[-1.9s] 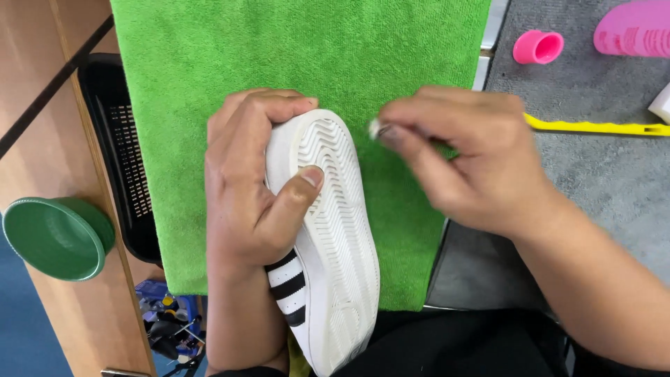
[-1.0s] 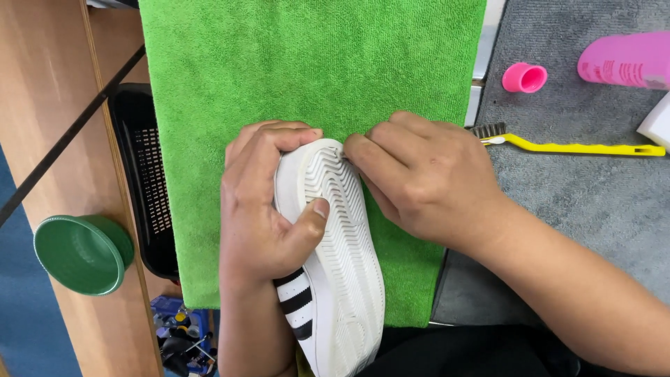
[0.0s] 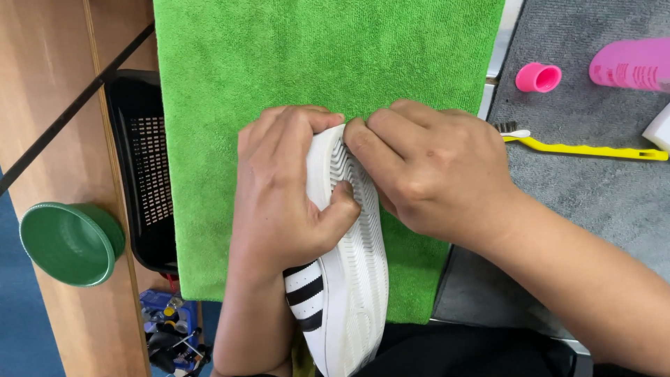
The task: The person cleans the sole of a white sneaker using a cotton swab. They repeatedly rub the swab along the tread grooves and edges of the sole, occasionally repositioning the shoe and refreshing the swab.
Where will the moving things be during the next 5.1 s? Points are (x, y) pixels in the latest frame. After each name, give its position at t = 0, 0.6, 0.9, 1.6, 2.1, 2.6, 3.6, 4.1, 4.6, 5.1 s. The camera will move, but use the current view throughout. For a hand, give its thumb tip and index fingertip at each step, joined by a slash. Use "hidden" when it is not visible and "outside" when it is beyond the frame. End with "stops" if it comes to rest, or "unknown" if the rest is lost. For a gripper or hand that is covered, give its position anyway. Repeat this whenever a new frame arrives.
cotton swab with white cotton wad: (348, 136) (348, 130) (392, 116) (358, 150) (343, 159) (372, 154) (358, 145) (350, 172) (342, 161) (375, 137)
left hand: (348, 190)/(334, 131) (346, 184)/(338, 127) (345, 188)/(335, 130) (320, 162)/(341, 126) (317, 157)/(339, 130) (312, 155)/(340, 128) (318, 147)/(339, 126) (314, 153)/(335, 139) stops
right hand: (362, 147)/(366, 141) (378, 147)/(382, 146) (407, 110)/(406, 114) (371, 148)/(372, 149) (357, 161)/(353, 166) (391, 146)/(386, 152) (390, 150)/(375, 145) (373, 162)/(366, 164) (371, 167)/(351, 168) (398, 137)/(392, 133)

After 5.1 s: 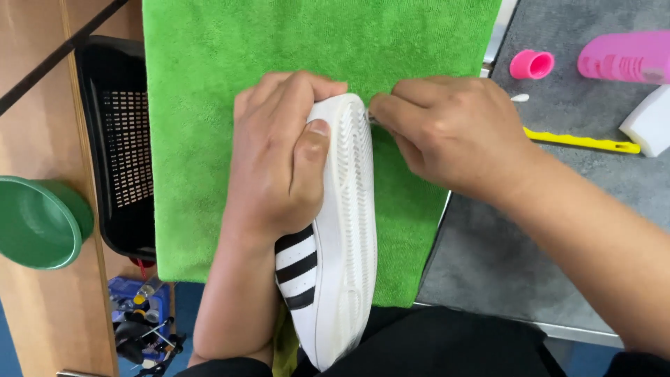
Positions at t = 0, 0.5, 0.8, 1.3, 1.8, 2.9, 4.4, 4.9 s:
white sneaker with black stripes: (331, 228) (333, 223) (330, 226) (330, 230) (326, 230) (380, 313) stops
cotton swab with white cotton wad: (372, 115) (361, 129) (357, 129) (373, 113) (449, 156) (613, 217) (596, 217) (602, 220)
left hand: (318, 120)/(339, 103) (318, 120)/(340, 106) (322, 118)/(337, 107) (323, 121)/(340, 106) (315, 121)/(337, 107) (612, 227)/(606, 205) (597, 223)/(605, 212) (607, 229)/(625, 219)
right hand: (395, 116)/(389, 112) (389, 124)/(374, 126) (387, 135)/(375, 130) (400, 111)/(392, 115) (459, 152)/(449, 156) (594, 215)/(608, 186) (581, 215)/(568, 218) (589, 216)/(571, 217)

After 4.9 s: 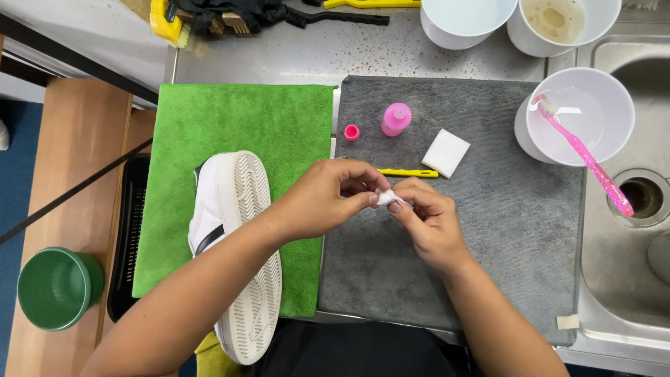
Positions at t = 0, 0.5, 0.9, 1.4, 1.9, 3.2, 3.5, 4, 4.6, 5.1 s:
white sneaker with black stripes: (237, 251) (237, 251) (237, 251) (237, 251) (237, 251) (237, 251) (237, 251) (237, 251) (241, 239) (231, 224)
cotton swab with white cotton wad: (387, 197) (400, 193) (431, 170) (449, 173) (440, 168) (430, 172) (436, 169) (444, 164) (354, 205) (280, 173)
pink plastic bottle: (396, 119) (396, 119) (396, 119) (394, 118) (396, 154) (388, 168) (393, 158) (391, 112) (398, 114) (398, 114)
left hand: (377, 196)/(386, 190) (393, 193)/(400, 186) (408, 177)/(420, 171) (405, 135)/(396, 109) (395, 169)/(396, 139) (381, 180)/(376, 160) (386, 174)/(382, 149) (399, 134)/(396, 103) (229, 142)/(252, 147) (213, 140)/(243, 145)
right hand: (390, 200)/(383, 203) (401, 193)/(397, 177) (431, 168)/(428, 160) (447, 167)/(434, 175) (441, 167)/(423, 158) (430, 172)/(415, 160) (434, 170)/(418, 159) (442, 168)/(436, 143) (353, 207)/(346, 197) (278, 173)/(279, 176)

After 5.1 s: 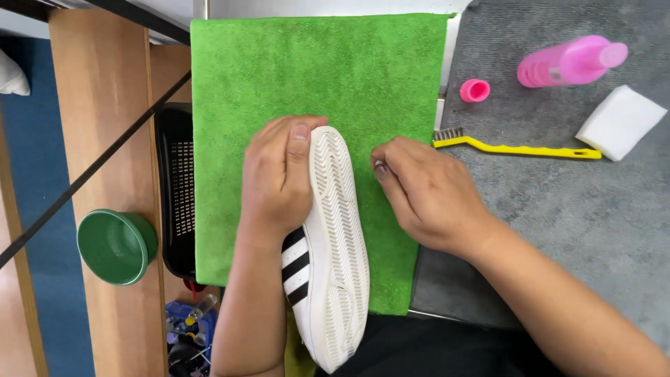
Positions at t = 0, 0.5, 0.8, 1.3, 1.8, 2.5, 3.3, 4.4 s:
white sneaker with black stripes: (328, 247) (319, 232) (317, 230) (315, 229) (314, 228) (316, 224) (311, 231) (313, 233)
cotton swab with white cotton wad: (379, 164) (380, 170) (341, 150) (331, 151) (347, 131) (328, 164) (329, 169) (345, 162)
right hand: (377, 166)/(375, 168) (366, 166)/(366, 157) (346, 156)/(341, 143) (351, 149)/(352, 153) (355, 127)/(350, 127) (350, 165)/(337, 163) (347, 173)/(334, 169) (357, 161)/(353, 161)

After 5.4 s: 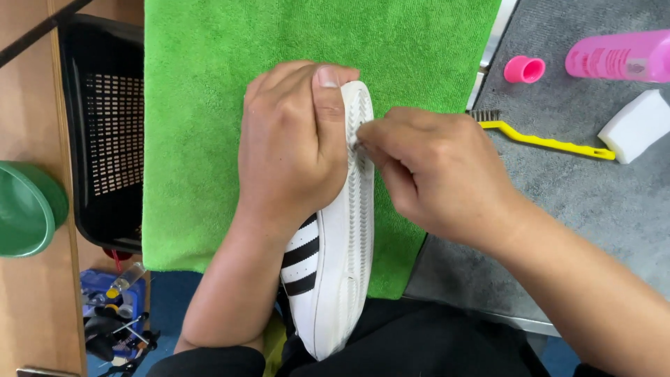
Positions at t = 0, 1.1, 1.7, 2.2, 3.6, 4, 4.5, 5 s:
white sneaker with black stripes: (332, 220) (332, 224) (327, 216) (331, 216) (342, 220) (342, 226) stops
cotton swab with white cotton wad: (357, 139) (361, 149) (356, 140) (356, 145) (354, 155) (352, 149) (366, 146) (353, 156)
right hand: (385, 147)/(363, 142) (395, 162)/(384, 158) (376, 143)/(358, 142) (380, 146)/(363, 145) (383, 170)/(378, 160) (371, 160)/(364, 153) (380, 153)/(369, 145) (375, 169)/(365, 160)

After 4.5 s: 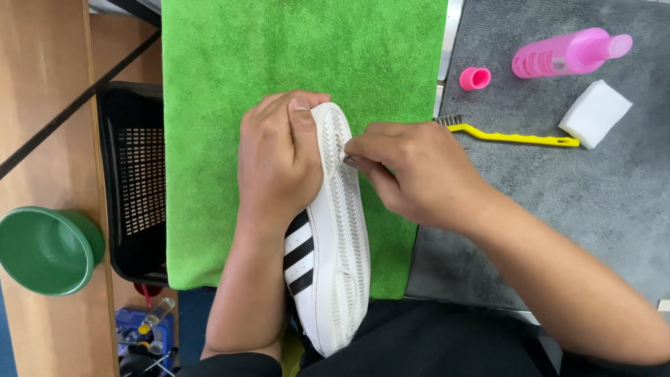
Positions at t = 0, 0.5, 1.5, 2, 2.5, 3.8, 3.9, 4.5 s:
white sneaker with black stripes: (331, 228) (330, 224) (327, 217) (329, 220) (327, 218) (322, 216) stops
cotton swab with white cotton wad: (344, 156) (336, 166) (333, 159) (339, 162) (337, 166) (334, 168) stops
right hand: (356, 160)/(347, 155) (356, 175)/(346, 168) (347, 159)/(337, 157) (364, 171)/(366, 169) (367, 175)/(362, 169) (363, 176)/(343, 169) (364, 177)/(356, 172) (357, 173)/(336, 169)

